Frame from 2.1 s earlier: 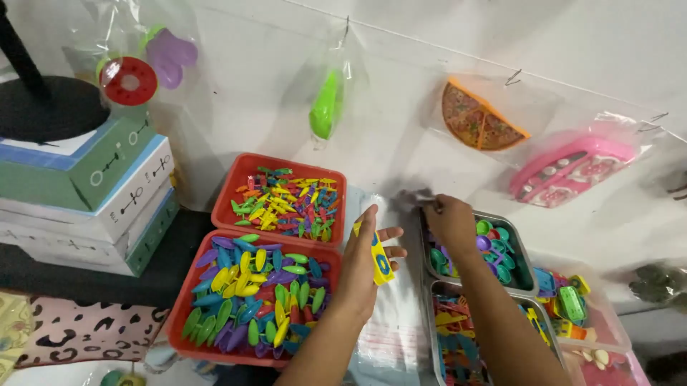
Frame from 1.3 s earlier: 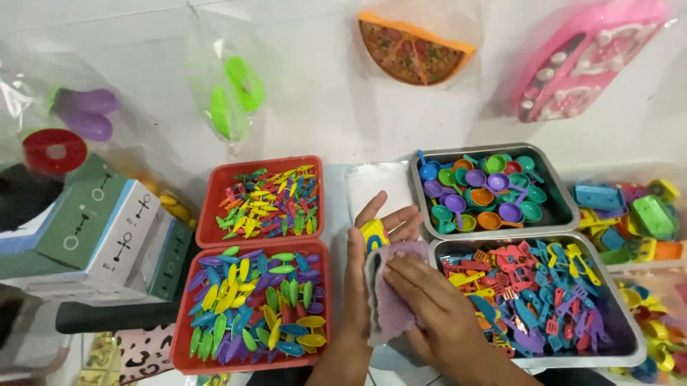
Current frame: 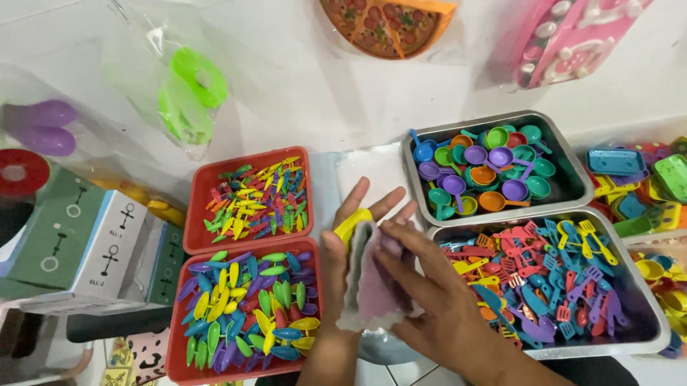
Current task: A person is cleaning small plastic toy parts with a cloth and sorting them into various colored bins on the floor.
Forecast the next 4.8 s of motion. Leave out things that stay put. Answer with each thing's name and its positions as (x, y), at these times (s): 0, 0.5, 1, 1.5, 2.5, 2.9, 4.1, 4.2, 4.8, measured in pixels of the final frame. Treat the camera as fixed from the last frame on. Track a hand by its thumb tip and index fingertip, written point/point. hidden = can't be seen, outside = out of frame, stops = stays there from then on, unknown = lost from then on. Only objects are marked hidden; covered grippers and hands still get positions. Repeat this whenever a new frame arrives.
yellow toy stove: (353, 225) (335, 242) (360, 220) (351, 219) (337, 217) (326, 228) (356, 257) (343, 254) (340, 228)
purple cleaning cloth: (374, 279) (367, 291) (379, 269) (378, 249) (350, 262) (331, 293) (391, 239) (381, 251) (338, 281)
left hand: (330, 236)/(368, 183) (290, 237)/(335, 192) (322, 229)/(369, 188) (346, 224)/(381, 185) (309, 214)/(343, 182) (284, 215)/(317, 203) (349, 232)/(358, 182) (334, 227)/(342, 180) (311, 218)/(341, 214)
right hand: (380, 317)/(373, 249) (366, 314)/(354, 288) (370, 303)/(374, 249) (397, 303)/(367, 237) (393, 294)/(378, 255) (369, 335)/(330, 283) (392, 270)/(380, 261) (387, 284)/(369, 266) (369, 307)/(343, 267)

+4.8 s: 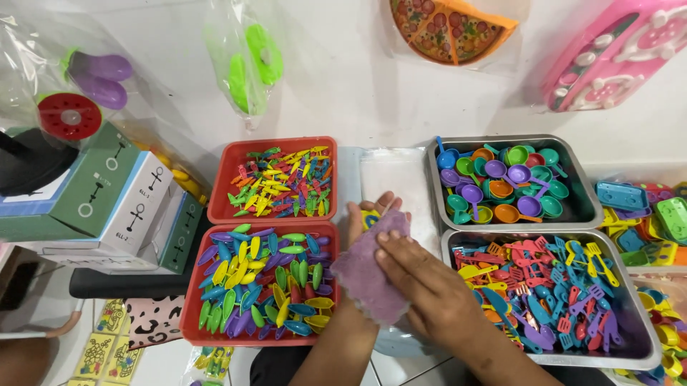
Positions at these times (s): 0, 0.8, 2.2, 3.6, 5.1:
yellow toy stove: (370, 221) (445, 258) (428, 214) (431, 206) (440, 228)
purple cleaning cloth: (370, 268) (483, 229) (451, 226) (437, 238) (466, 239)
left hand: (344, 207)/(373, 207) (437, 243)/(459, 251) (407, 219)/(426, 211) (406, 223)/(420, 217) (428, 228)/(454, 222)
right hand: (396, 297)/(379, 254) (474, 242)/(468, 211) (452, 254)/(435, 221) (442, 271)/(421, 237) (463, 257)/(453, 218)

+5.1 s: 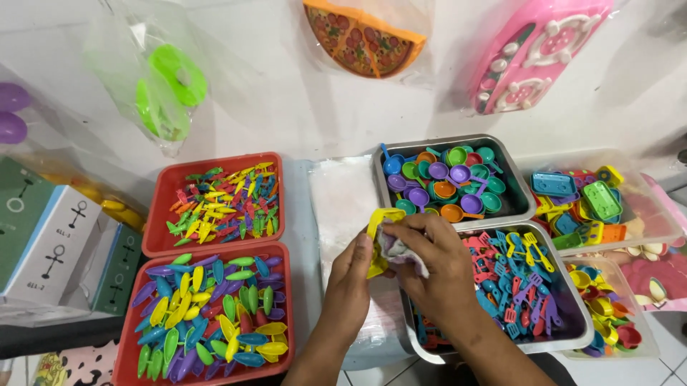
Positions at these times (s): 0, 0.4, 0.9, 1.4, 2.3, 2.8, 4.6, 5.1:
yellow toy stove: (378, 238) (380, 232) (378, 243) (381, 242) (376, 232) (369, 228) (329, 216) (278, 196)
purple cleaning cloth: (401, 247) (409, 251) (410, 250) (407, 252) (399, 252) (388, 257) (359, 246) (309, 228)
left hand: (364, 240)/(392, 230) (361, 239)/(381, 222) (364, 243)/(393, 243) (364, 243)/(393, 241) (352, 239)/(381, 227) (341, 235)/(374, 226) (331, 227)/(340, 211) (288, 215)/(286, 200)
right hand: (402, 264)/(387, 228) (404, 260)/(381, 231) (405, 259)/(393, 223) (396, 253)/(398, 225) (390, 253)/(388, 229) (388, 274)/(369, 240) (377, 321)/(398, 236) unknown

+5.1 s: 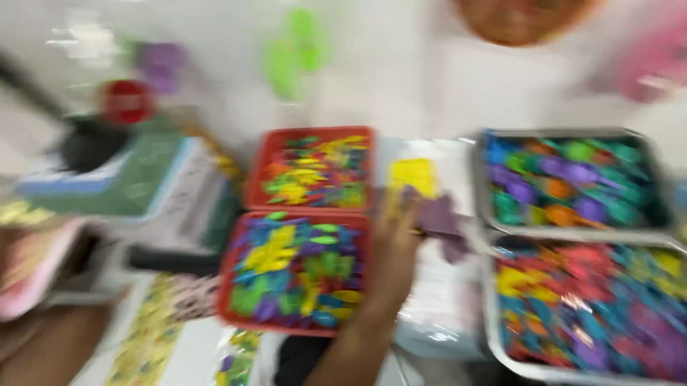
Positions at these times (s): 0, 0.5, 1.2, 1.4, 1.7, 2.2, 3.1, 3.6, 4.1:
yellow toy stove: (413, 180) (449, 200) (487, 227) (493, 227) (499, 229) (477, 226) (488, 229) (491, 233) (507, 240)
purple cleaning cloth: (438, 220) (484, 258) (579, 277) (509, 275) (503, 284) (521, 268) (509, 288) (501, 296) (520, 287)
left hand: (422, 202)/(418, 187) (442, 213)/(453, 197) (467, 222)/(496, 206) (467, 228)/(505, 219) (472, 236)/(516, 229) (451, 222)/(490, 210) (462, 229)/(508, 220) (463, 234)/(496, 236) (482, 244)/(521, 250)

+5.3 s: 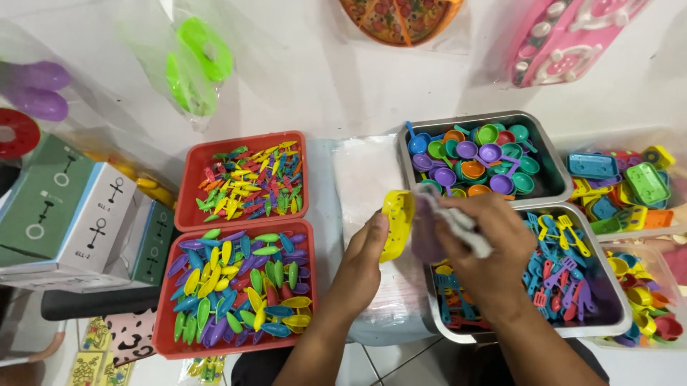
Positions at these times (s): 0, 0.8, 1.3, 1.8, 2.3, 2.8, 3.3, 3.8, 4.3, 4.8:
yellow toy stove: (396, 224) (377, 214) (391, 212) (383, 213) (392, 216) (385, 216) (402, 219) (399, 217) (403, 215) (392, 229)
purple cleaning cloth: (440, 225) (423, 227) (417, 248) (429, 217) (413, 235) (420, 226) (417, 235) (419, 231) (429, 229) (417, 234)
left hand: (372, 221)/(393, 215) (349, 212)/(376, 216) (359, 216)/(386, 202) (355, 214)/(372, 199) (367, 222)/(384, 207) (360, 213)/(369, 204) (380, 220)/(403, 219) (390, 220)/(414, 222) (398, 224)/(410, 197) (377, 220)/(403, 226)
right hand: (441, 204)/(438, 194) (423, 224)/(409, 212) (409, 229)/(405, 219) (451, 199)/(455, 192) (408, 224)/(401, 224) (415, 236)/(429, 223) (403, 249)/(405, 226) (408, 245)/(410, 209) (422, 226)/(435, 201) (419, 233)/(419, 208)

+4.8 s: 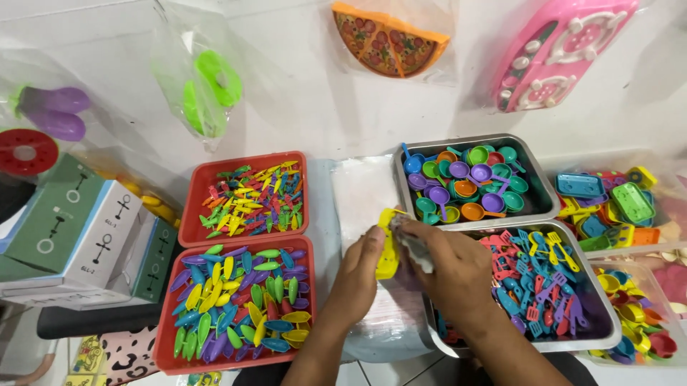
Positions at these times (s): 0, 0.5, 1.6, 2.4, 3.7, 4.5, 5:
yellow toy stove: (388, 244) (378, 228) (386, 230) (375, 229) (360, 232) (345, 205) (349, 211)
purple cleaning cloth: (411, 249) (396, 257) (410, 255) (395, 267) (435, 245) (377, 223) (376, 218)
left hand: (373, 235)/(398, 242) (355, 230)/(369, 225) (370, 232)/(383, 231) (354, 230)/(379, 198) (367, 237)/(361, 208) (324, 217)/(345, 182) (334, 224)/(363, 190)
right hand: (413, 248)/(413, 224) (394, 277)/(386, 251) (403, 264)/(397, 242) (402, 279)/(389, 253) (448, 220)/(445, 211) (373, 280)/(374, 267) (371, 263)/(358, 218)

